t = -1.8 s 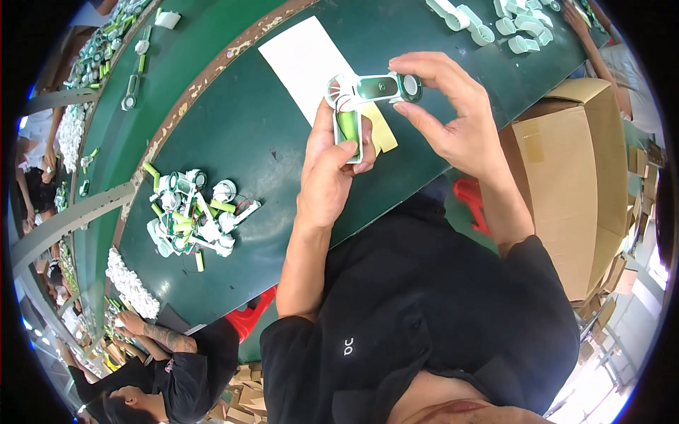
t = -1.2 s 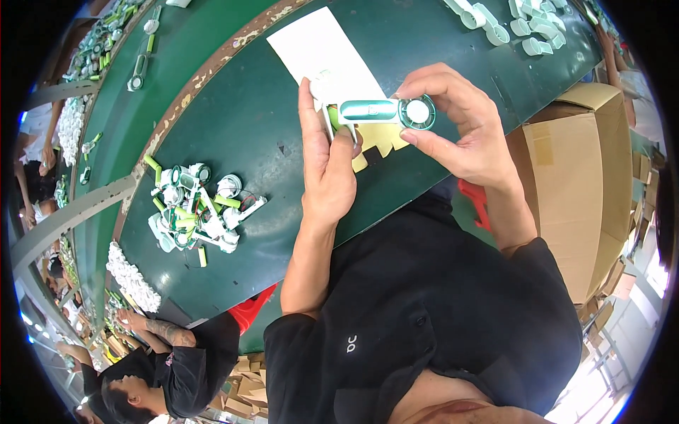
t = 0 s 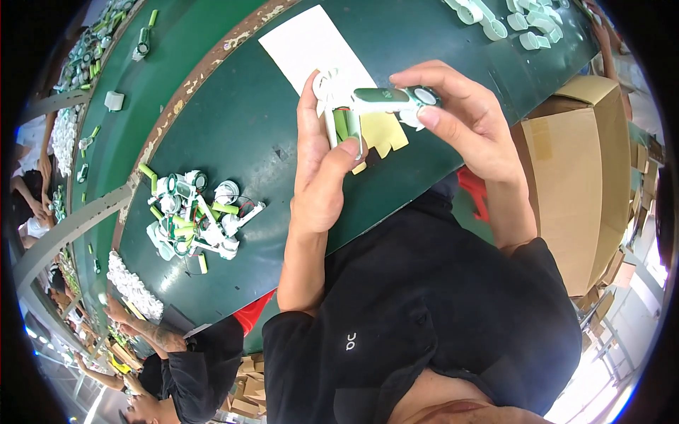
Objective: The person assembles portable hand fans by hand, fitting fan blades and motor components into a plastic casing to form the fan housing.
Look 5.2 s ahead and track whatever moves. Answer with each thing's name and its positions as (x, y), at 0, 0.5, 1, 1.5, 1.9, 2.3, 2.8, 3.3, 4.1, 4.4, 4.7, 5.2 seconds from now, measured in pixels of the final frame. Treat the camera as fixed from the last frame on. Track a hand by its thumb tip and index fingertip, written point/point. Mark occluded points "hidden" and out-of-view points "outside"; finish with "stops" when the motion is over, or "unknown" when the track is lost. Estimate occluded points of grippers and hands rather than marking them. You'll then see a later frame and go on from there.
pale mint fan casing: (338, 111) (331, 119) (335, 123) (331, 122) (332, 123) (312, 123) (315, 119) (323, 116) (340, 119) (338, 117) (338, 118) (331, 115)
green fan front panel with motor: (396, 100) (389, 87) (392, 88) (382, 103) (373, 110) (362, 104) (334, 106) (348, 93) hidden hidden hidden hidden
small black foam pad: (372, 157) (372, 157) (372, 157) (372, 157) (372, 157) (372, 157) (367, 159) (392, 154) (371, 152) (366, 145) (368, 149) (356, 149)
left hand: (351, 143)/(315, 73) (324, 164)/(313, 73) (323, 172)/(312, 76) (337, 170)/(309, 78) (344, 142)/(292, 88) (329, 142)/(283, 87) (332, 144)/(284, 91) (337, 139)/(290, 93) (350, 150)/(304, 90) (354, 151)/(305, 89) (357, 152)/(307, 90) (354, 149)/(302, 91)
right hand: (418, 115)/(398, 86) (413, 97)/(390, 72) (416, 92)/(391, 70) (400, 111)/(378, 89) (399, 114)/(374, 93) (387, 109)/(364, 90) (378, 164)/(363, 150) (395, 157)/(395, 147) (379, 137)/(385, 136) (367, 134)/(376, 129) (371, 131)/(382, 130) (366, 132)/(367, 130)

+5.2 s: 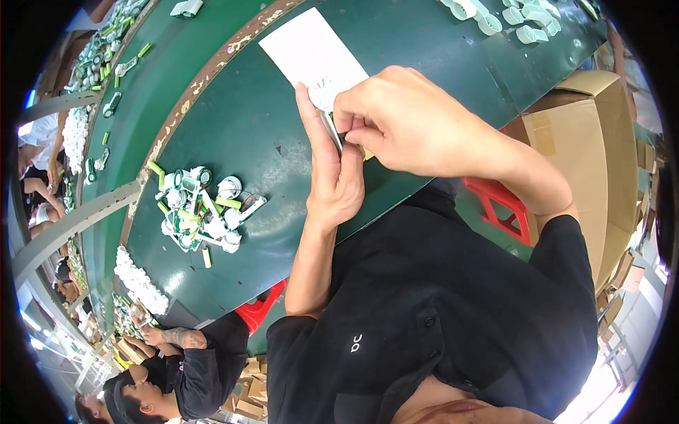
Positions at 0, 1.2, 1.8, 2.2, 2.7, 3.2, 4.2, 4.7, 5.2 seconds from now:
pale mint fan casing: (328, 110) (314, 112) (315, 113) (329, 123) (336, 125) (324, 124) (339, 137) (344, 127) (352, 122)
green fan front panel with motor: hidden hidden hidden (358, 115) (375, 132) (373, 124) (375, 120) (376, 121) (375, 126)
small black foam pad: (345, 138) (330, 127) (325, 132) (334, 140) (339, 143) (324, 134) hidden hidden hidden
left hand: (351, 143)/(299, 88) (341, 137)/(296, 97) (332, 132)/(292, 99) (341, 143)/(299, 90) (338, 135)/(307, 86) (323, 132)/(299, 88) (353, 131)/(313, 81) (354, 136)/(309, 84) (365, 136)/(321, 78)
right hand: (359, 124)/(360, 122) (336, 116)/(335, 116) (333, 126)/(329, 121) (391, 97)/(386, 29) (386, 106)/(373, 83) (387, 111)/(365, 89) (374, 115)/(363, 83) (379, 116)/(364, 79) (374, 111)/(364, 83)

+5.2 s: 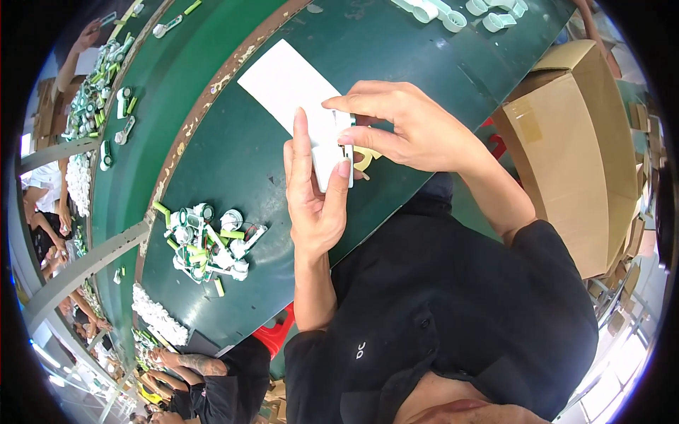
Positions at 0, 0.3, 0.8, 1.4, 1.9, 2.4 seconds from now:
pale mint fan casing: (328, 148) (337, 151) (357, 154) (355, 141) (240, 137) (199, 73)
green fan front panel with motor: (350, 148) (358, 155) (376, 166) (299, 150) (245, 143) (206, 72)
left hand: (343, 159)/(294, 111) (353, 162)/(306, 110) (371, 167)/(312, 101) (373, 161)/(353, 137) (262, 154)/(251, 133) (214, 81)/(210, 74)
right hand: (345, 135)/(333, 109) (352, 138)/(331, 115) (351, 88)/(343, 121) (348, 68)/(346, 99) (381, 43)/(363, 66) (371, 56)/(374, 66)

